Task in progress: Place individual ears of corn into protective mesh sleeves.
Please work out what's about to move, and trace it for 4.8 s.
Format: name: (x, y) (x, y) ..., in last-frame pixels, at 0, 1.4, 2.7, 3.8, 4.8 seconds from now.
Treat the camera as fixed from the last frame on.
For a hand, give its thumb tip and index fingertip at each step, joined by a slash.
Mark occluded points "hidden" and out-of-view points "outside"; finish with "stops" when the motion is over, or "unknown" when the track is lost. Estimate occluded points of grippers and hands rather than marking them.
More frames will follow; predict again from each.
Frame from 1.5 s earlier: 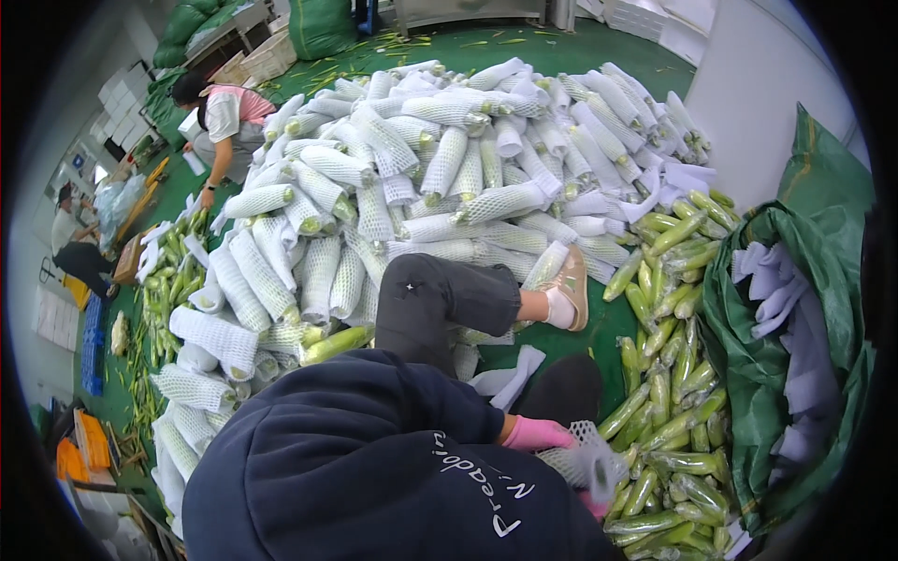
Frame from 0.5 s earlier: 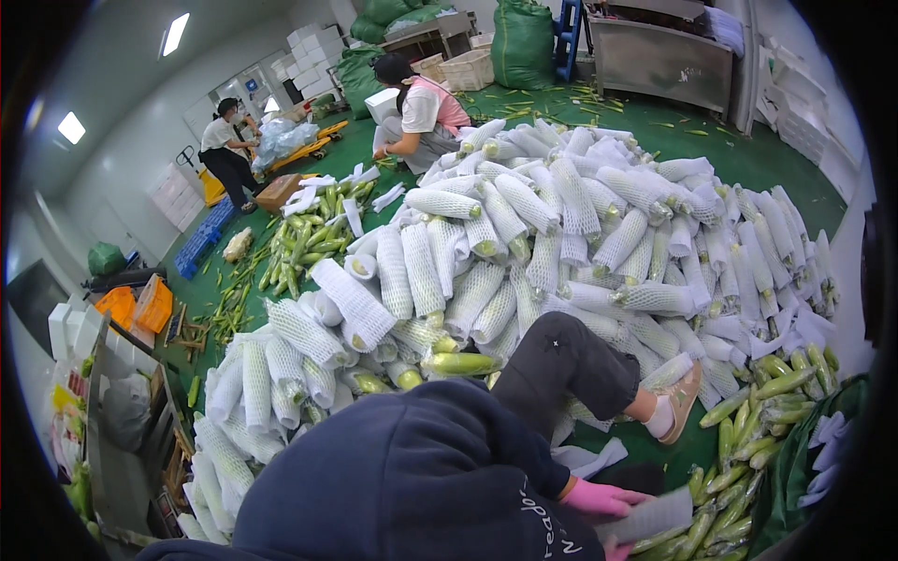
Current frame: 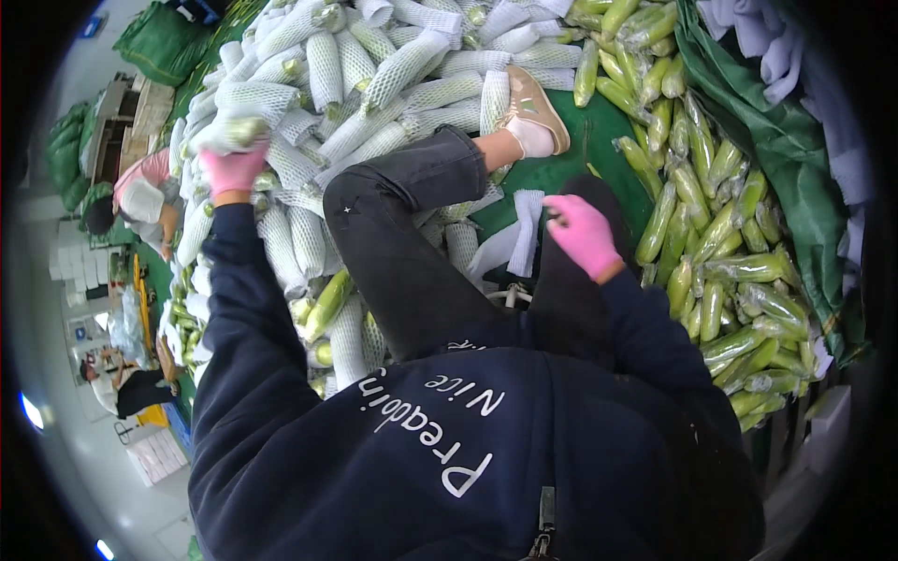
white foam mesh sleeve: (526, 231) (662, 254) (608, 216) (244, 111) hidden
plastic-wrapped ear of corn: hidden hidden (643, 222) (248, 110) hidden
white foam mesh sleeve: (492, 252) (492, 252) (492, 252) (492, 252) (616, 268)
left hand: (228, 130)/(239, 115) (637, 245)/(637, 242) (608, 218)/(608, 200) (271, 131)/(262, 120) (599, 203)/(589, 177)
right hand: (554, 224)/(546, 208) (657, 252)/(658, 236) (622, 246)/(653, 197) (610, 216)/(604, 211) (600, 213)/(593, 198)

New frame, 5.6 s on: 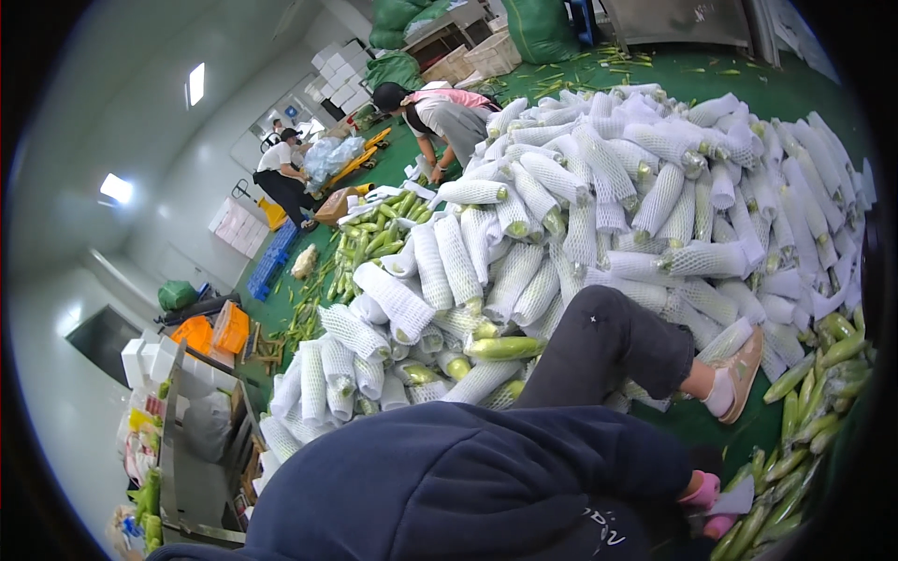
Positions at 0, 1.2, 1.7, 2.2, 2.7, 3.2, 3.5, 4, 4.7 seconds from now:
white foam mesh sleeve: (730, 501) (655, 419) hidden hidden hidden hidden hidden hidden hidden
white foam mesh sleeve: hidden hidden hidden (653, 515) (648, 549) outside (639, 554) outside (699, 474)
plastic-wrapped ear of corn: hidden hidden hidden hidden hidden hidden hidden outside (656, 490)
left hand: (702, 514)/(711, 502) (617, 424)/(628, 425) (650, 251)/(667, 237) (701, 494)/(711, 493) (691, 532)/(687, 524) outside outside (661, 552)/(680, 546) (681, 478)/(704, 485)
right hand: (731, 500)/(740, 497) (630, 498)/(651, 479) unknown

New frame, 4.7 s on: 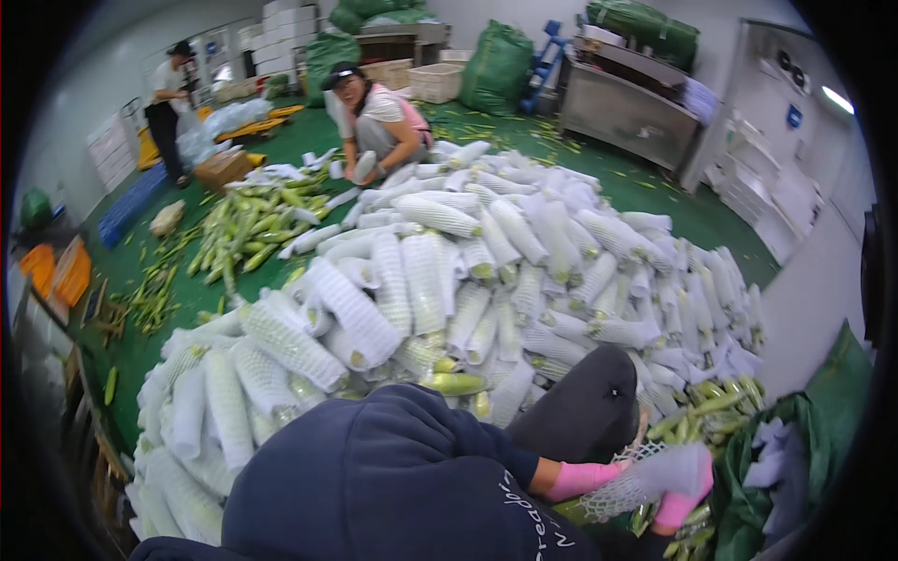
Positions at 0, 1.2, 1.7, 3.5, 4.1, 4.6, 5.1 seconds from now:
white foam mesh sleeve: (645, 480) (600, 387) hidden hidden hidden hidden hidden
plastic-wrapped ear of corn: (610, 498) (591, 395) hidden hidden hidden hidden hidden
white foam mesh sleeve: hidden hidden (768, 485) outside (612, 491) (615, 351) hidden
plastic-wrapped ear of corn: hidden hidden hidden outside (568, 504) (570, 336) hidden
left hand: (648, 479)/(655, 484) (548, 405)/(576, 381) (652, 372)/(648, 385) (615, 560)/(631, 549) (625, 492)/(624, 505) (535, 358)/(554, 343) (640, 393)/(647, 394)
right hand: (679, 468)/(685, 459) (605, 506)/(622, 490) (742, 505)/(753, 493) outside (626, 484)/(630, 481) (614, 510)/(625, 502) outside

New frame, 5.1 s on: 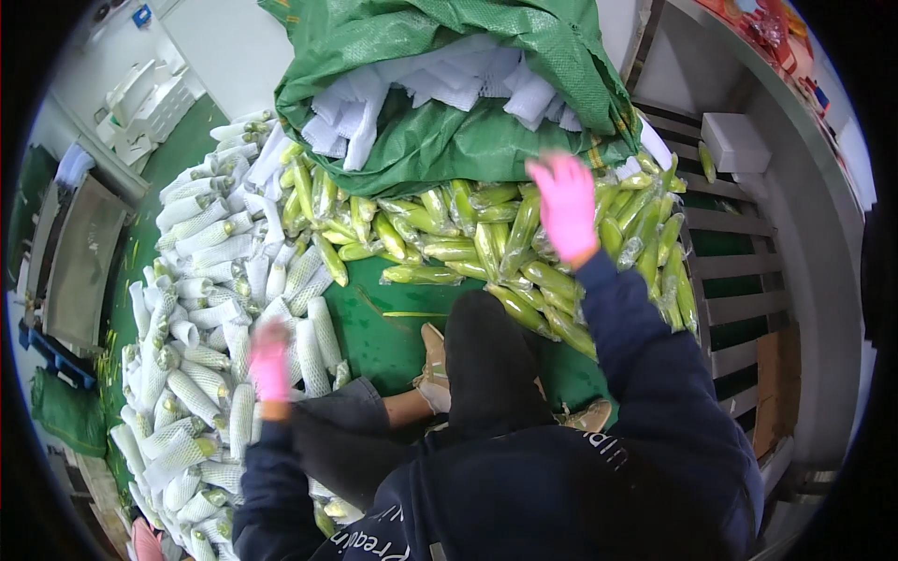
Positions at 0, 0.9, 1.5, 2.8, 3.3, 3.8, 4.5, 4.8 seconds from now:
white foam mesh sleeve: hidden (540, 366) (557, 206) (435, 359) hidden hidden hidden hidden
white foam mesh sleeve: hidden hidden hidden hidden hidden hidden (399, 412) (472, 389)
left hand: (277, 339)/(278, 324) (518, 328)/(514, 323) (558, 227)/(564, 217) (377, 397)/(410, 376) (164, 422)/(160, 411) (362, 365)/(365, 349) (383, 340)/(403, 325) (432, 315)/(426, 300)
right hand: (554, 185)/(534, 163) (527, 320)/(527, 317) (578, 179)/(578, 188) (423, 303)/(417, 301) (458, 190)/(452, 166) (459, 138)/(468, 129) (415, 363)/(419, 345) (448, 338)/(440, 339)

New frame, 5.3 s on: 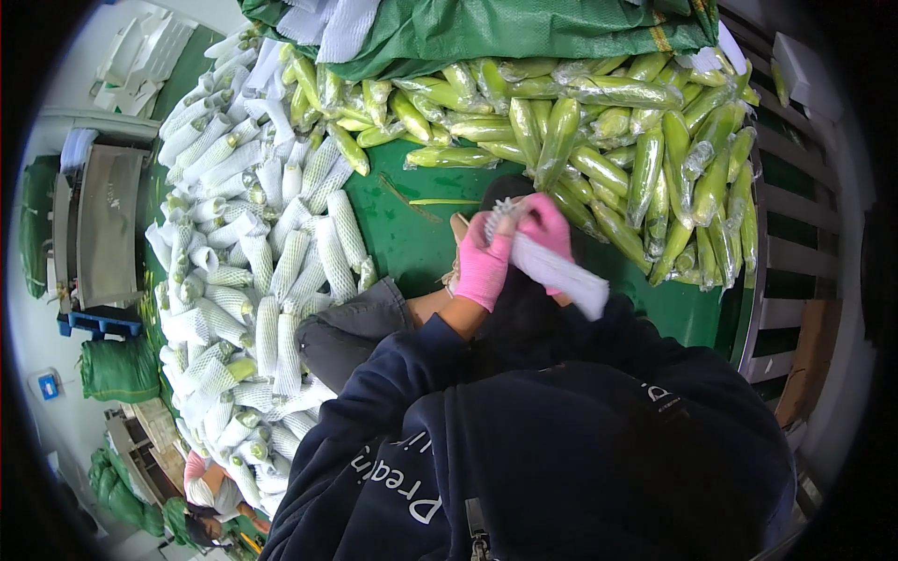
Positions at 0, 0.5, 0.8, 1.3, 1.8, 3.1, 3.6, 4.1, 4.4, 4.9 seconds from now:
white foam mesh sleeve: (547, 264) (545, 175) (455, 272) (476, 265) (173, 352) hidden hidden hidden hidden hidden
plastic-wrapped ear of corn: (556, 143) (569, 133) (476, 237) (484, 275) (173, 361) hidden hidden hidden hidden hidden
white foam mesh sleeve: hidden hidden hidden hidden hidden (578, 246) (548, 200) (410, 323) (449, 283) (243, 323)
plastic-wrapped ear of corn: hidden hidden hidden hidden hidden (560, 150) (575, 137) (419, 277) (434, 338) (241, 341)
left hand: (506, 222)/(500, 213) (520, 187)/(519, 179) (481, 278)/(482, 252) (441, 294)/(483, 276) (168, 382)/(168, 370) (511, 228)/(514, 224) (538, 215)/(551, 208) (478, 311)/(470, 275) (434, 307)/(470, 304) (275, 353)/(266, 337)
right hand: (517, 218)/(519, 215) (565, 148)/(583, 144) (489, 253)/(485, 241) (491, 259)/(481, 246) (501, 210)/(496, 190) (544, 220)/(543, 207) (548, 162)/(551, 148) (456, 283)/(454, 251) (431, 228)/(445, 231) (461, 235)/(459, 226)

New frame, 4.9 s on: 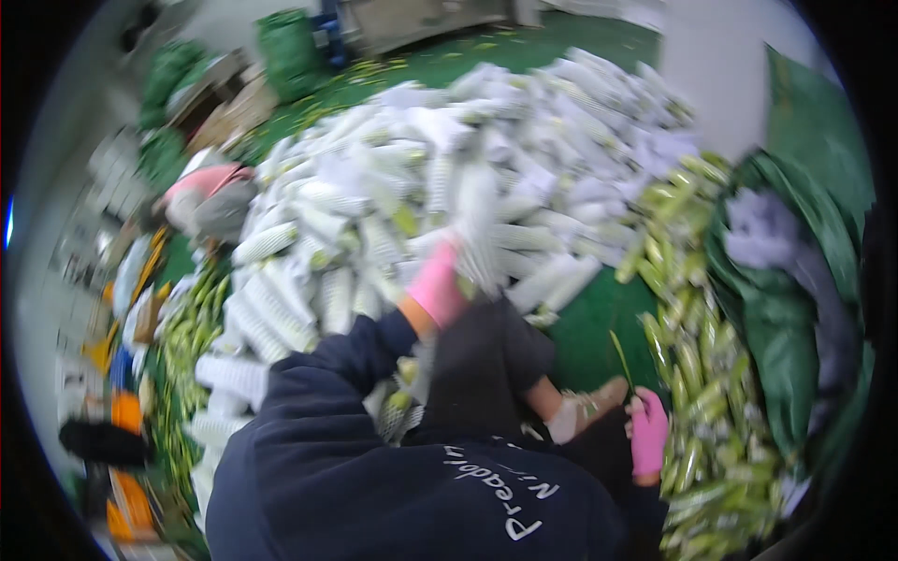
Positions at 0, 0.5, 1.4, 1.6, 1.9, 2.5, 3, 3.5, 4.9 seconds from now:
white foam mesh sleeve: hidden (755, 239) (654, 490) (665, 473) (674, 469) (659, 395) (607, 410) hidden hidden
plastic-wrapped ear of corn: hidden hidden hidden hidden (700, 474) (607, 432) (601, 418) hidden hidden
left hand: (462, 270)/(469, 252) (592, 314)/(589, 314) (667, 427)/(662, 420) (666, 434)/(662, 429) (656, 456)/(659, 446) (626, 380)/(637, 413) (583, 405)/(597, 424) (358, 174)/(351, 164) (696, 502)/(697, 505)
right hand: (634, 397)/(634, 390) (751, 269)/(752, 252) (673, 453)/(672, 445) (657, 479)/(666, 478) (687, 473)/(686, 475) (698, 397)/(686, 385) (601, 429)/(611, 414) (656, 385)/(670, 367) (704, 526)/(715, 533)

